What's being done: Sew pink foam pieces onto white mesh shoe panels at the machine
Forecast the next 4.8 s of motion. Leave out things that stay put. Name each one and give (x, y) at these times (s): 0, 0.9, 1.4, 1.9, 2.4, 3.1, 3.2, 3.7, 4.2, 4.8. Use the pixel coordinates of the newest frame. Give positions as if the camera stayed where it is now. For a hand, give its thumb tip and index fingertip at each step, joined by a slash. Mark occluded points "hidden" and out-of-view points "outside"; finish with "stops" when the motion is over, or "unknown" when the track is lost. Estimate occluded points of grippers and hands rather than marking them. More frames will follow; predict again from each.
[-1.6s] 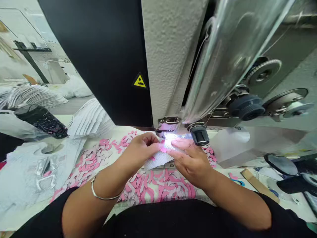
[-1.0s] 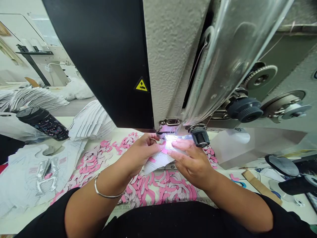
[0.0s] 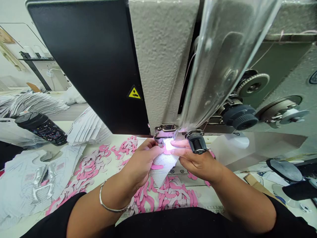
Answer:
white mesh shoe panel: (164, 163) (163, 163) (164, 163) (164, 161) (163, 159) (160, 155) (160, 153) (160, 151) (161, 150) (164, 150)
curved pink foam piece: (167, 151) (166, 150) (167, 151) (167, 149) (167, 147) (168, 145) stops
left hand: (166, 148)/(164, 145) (165, 149)/(164, 145) (165, 148)/(164, 146) (166, 148)/(164, 144) (164, 147)/(162, 145) (152, 154)/(152, 149) (152, 152)/(152, 147) (150, 150)/(150, 151) (152, 144)/(151, 147) (152, 139)/(150, 142)
right hand: (182, 155)/(176, 161) (180, 155)/(177, 163) (181, 154)/(175, 158) (181, 153)/(177, 160) (180, 152)/(177, 158) (179, 155)/(171, 153) (178, 156)/(171, 155) (177, 158)/(171, 155) (180, 165)/(168, 153) (174, 169)/(165, 153)

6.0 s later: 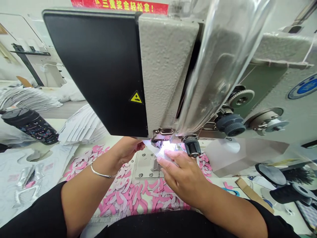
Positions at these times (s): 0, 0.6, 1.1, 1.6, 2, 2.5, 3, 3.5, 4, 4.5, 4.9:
white mesh shoe panel: (163, 151) (153, 147) (158, 176) (160, 174) (159, 177) (169, 176) (164, 179) (166, 162) (166, 162) (162, 175) (162, 174)
curved pink foam piece: hidden hidden hidden hidden hidden (62, 182) (101, 183) (159, 185) (159, 183) (163, 155) (164, 155)
left hand: (152, 134)/(149, 137) (134, 147)/(130, 152) unknown
right hand: (164, 170)/(158, 159) (169, 163)/(163, 154) (172, 159)/(168, 154) (176, 153)/(169, 145) (179, 155)/(169, 147) (180, 158)/(171, 150) (178, 157)/(170, 148) (162, 190)/(167, 198) (163, 192)/(165, 197) (173, 163)/(167, 158) (175, 163)/(167, 159)

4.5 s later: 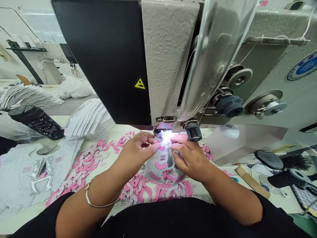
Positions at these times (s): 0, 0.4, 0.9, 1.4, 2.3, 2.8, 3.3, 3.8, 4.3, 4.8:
white mesh shoe panel: (164, 163) (164, 162) (165, 163) (164, 164) (162, 168) (161, 170) (160, 170) (158, 168) stops
left hand: (160, 143)/(156, 145) (162, 142)/(158, 143) (163, 143)/(159, 146) (163, 143)/(158, 145) (162, 145)/(160, 147) (161, 144)/(159, 147) (164, 143)/(158, 147) (165, 140)/(163, 141) stops

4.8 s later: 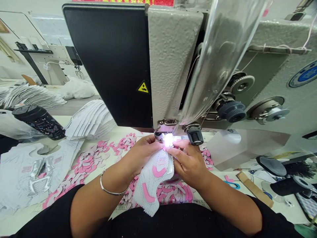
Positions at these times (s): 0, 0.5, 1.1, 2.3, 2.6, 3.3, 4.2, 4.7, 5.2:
white mesh shoe panel: (157, 173) (155, 172) (156, 170) (156, 169) (156, 169) (161, 168) (156, 154) (154, 150) (158, 151)
curved pink foam piece: (166, 147) (165, 146) (166, 146) (166, 146) (166, 146) (165, 144) (167, 141) stops
left hand: (166, 145)/(165, 143) (165, 145)/(165, 144) (164, 145)/(164, 144) (164, 144)/(162, 143) (165, 144)/(163, 144) (165, 144)/(164, 144) (146, 151)/(146, 150) (130, 140)/(132, 143) (150, 148)/(145, 152)
right hand: (174, 154)/(167, 148) (174, 153)/(166, 148) (175, 152)/(167, 147) (174, 152)/(165, 148) (174, 151)/(165, 148) (175, 149)/(166, 146) (167, 156)/(164, 145) (167, 158)/(163, 147) (171, 150)/(166, 145)

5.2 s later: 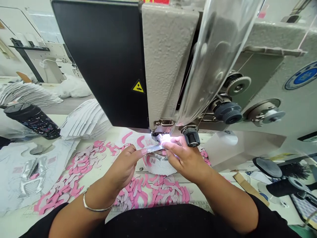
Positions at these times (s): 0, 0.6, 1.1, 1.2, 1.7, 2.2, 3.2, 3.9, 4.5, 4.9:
white mesh shoe panel: (155, 152) (152, 153) (154, 154) (154, 154) (152, 155) (149, 155) (151, 156) (149, 188) (158, 182) (151, 172)
left hand: (147, 148)/(141, 153) (148, 145)/(149, 146) (147, 147)/(149, 149) (147, 147)/(149, 149) (147, 146)/(149, 149) (147, 142)/(148, 146) (147, 136)/(148, 143) (152, 160)/(152, 162) (159, 161)/(162, 158) (105, 154)/(104, 157)
right hand: (168, 151)/(163, 146) (166, 151)/(162, 148) (168, 152)/(166, 150) (168, 152)/(166, 150) (168, 152)/(166, 151) (168, 153)/(165, 147) (168, 154)/(164, 145) (173, 158)/(167, 149) (170, 155)/(167, 141) (171, 158)/(173, 139)

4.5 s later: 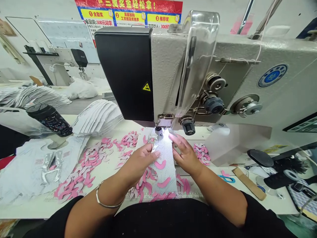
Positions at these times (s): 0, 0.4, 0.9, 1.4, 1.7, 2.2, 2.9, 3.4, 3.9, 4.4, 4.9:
white mesh shoe panel: (161, 163) (155, 158) (158, 154) (158, 154) (158, 154) (158, 154) (158, 154) (158, 154) (158, 154) (165, 157) (163, 155)
curved pink foam piece: hidden hidden hidden hidden hidden (193, 147) (165, 181) (164, 179) (166, 195) (163, 151) (163, 148)
left hand: (162, 152)/(165, 150) (113, 148)/(113, 151) (117, 152)/(117, 154) (122, 152)/(121, 156) (122, 152)/(122, 154) (123, 152)/(122, 154) (159, 186)/(161, 178) (163, 184)/(160, 182) (163, 196)/(161, 202) (160, 151)/(156, 149) (161, 149)/(155, 153)
right hand: (172, 148)/(169, 136) (173, 151)/(174, 134) (188, 144)/(185, 138) (194, 150)/(195, 151) (194, 151)/(195, 151) (194, 150)/(191, 144) (171, 180)/(167, 177) (166, 188)/(164, 186) (167, 190)/(169, 192) (170, 147)/(171, 150) (168, 145)/(168, 147)

